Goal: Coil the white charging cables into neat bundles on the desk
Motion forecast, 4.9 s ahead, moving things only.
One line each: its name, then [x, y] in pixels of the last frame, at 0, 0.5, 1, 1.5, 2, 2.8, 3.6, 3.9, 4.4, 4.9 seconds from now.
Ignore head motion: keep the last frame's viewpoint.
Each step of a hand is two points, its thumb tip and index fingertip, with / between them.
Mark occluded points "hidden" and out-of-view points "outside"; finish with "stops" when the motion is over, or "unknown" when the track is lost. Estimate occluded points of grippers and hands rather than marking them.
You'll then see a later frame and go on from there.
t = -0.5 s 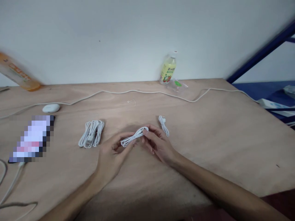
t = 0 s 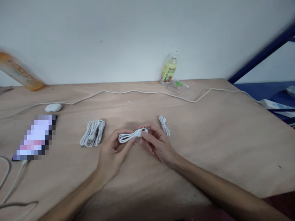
coiled white charging cable: [133, 135] [135, 137] [135, 136] [139, 134] [143, 142] [174, 122] [169, 126] stops
left hand: [134, 138]/[133, 133] [136, 141]/[137, 136] [136, 139]/[136, 136] [138, 142]/[140, 138] [146, 149]/[147, 156] [141, 145]/[143, 147] [141, 147]/[143, 152] stops
right hand: [140, 131]/[136, 130] [142, 128]/[139, 138] [139, 135]/[136, 136] [139, 134]/[136, 131] [138, 135]/[138, 138] [172, 121]/[173, 119] [167, 124]/[168, 126] [168, 124]/[169, 126] [168, 124]/[169, 126] [167, 125]/[169, 129]

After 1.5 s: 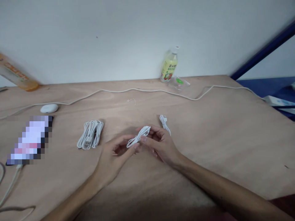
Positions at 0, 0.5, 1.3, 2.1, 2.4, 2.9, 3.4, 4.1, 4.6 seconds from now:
coiled white charging cable: [139, 136] [144, 144] [175, 121] [170, 126] stops
coiled white charging cable: [90, 134] [90, 134] [90, 134] [90, 134] [90, 134] [90, 134] [90, 134] [90, 130] [124, 131]
left hand: [138, 144]/[140, 139] [147, 152]/[148, 158] [141, 148]/[143, 149] [142, 149]/[144, 155] [141, 149]/[144, 154] [142, 150]/[143, 155] [140, 149]/[143, 156] [91, 130]/[86, 129] [126, 130]/[129, 128]
right hand: [139, 136]/[136, 132] [138, 138]/[138, 140] [173, 120]/[175, 118] [168, 123]/[170, 125] [169, 123]/[170, 126] [169, 124]/[170, 126] [168, 125]/[171, 129] [161, 118]/[161, 122] [138, 127]/[133, 126]

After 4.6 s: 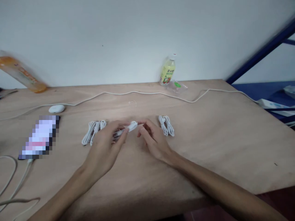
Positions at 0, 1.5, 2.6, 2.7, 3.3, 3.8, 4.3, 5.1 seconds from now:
coiled white charging cable: [126, 130] [132, 134] [133, 130] stops
left hand: [128, 128]/[131, 127] [136, 127]/[132, 129] [133, 127]/[137, 128] [133, 126]/[138, 128] [134, 128]/[139, 127] [136, 128]/[139, 127] [134, 127]/[139, 128] [134, 127]/[136, 128]
right hand: [138, 126]/[134, 126] [130, 137]/[133, 142] [133, 133]/[136, 134] [132, 133]/[136, 135] [132, 132]/[137, 133] [134, 133]/[138, 129] [136, 133]/[134, 128] [139, 132]/[138, 135]

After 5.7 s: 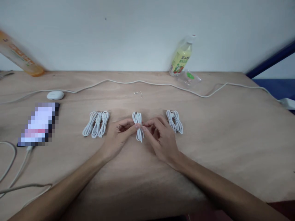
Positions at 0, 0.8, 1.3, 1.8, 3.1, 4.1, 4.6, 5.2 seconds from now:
coiled white charging cable: [138, 126] [140, 127] [141, 127] [137, 124] [138, 126] [132, 132] [126, 128] [121, 124]
white twist tie: [141, 126] [143, 127] [144, 130] [142, 128] [142, 126] [140, 128] [141, 119] [139, 121]
left hand: [144, 125]/[144, 125] [145, 124]/[147, 124] [141, 128]/[147, 126] [140, 126]/[144, 124] [139, 124]/[144, 124] [137, 119]/[148, 127] unknown

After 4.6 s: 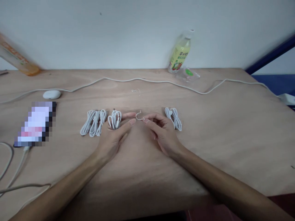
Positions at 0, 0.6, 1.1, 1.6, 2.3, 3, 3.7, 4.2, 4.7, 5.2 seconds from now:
coiled white charging cable: [124, 126] [118, 122] [122, 125] [126, 125] [126, 124] [126, 124] [124, 122] [125, 123] [123, 121] [123, 121]
white twist tie: [139, 117] [137, 119] [137, 121] [139, 123] [137, 123] [137, 122] stops
right hand: [141, 119]/[141, 122] [138, 126]/[140, 125] [143, 124]/[141, 129] [144, 124]/[140, 128] [141, 125]/[139, 127] [141, 123]/[140, 128] [142, 123]/[139, 128] stops

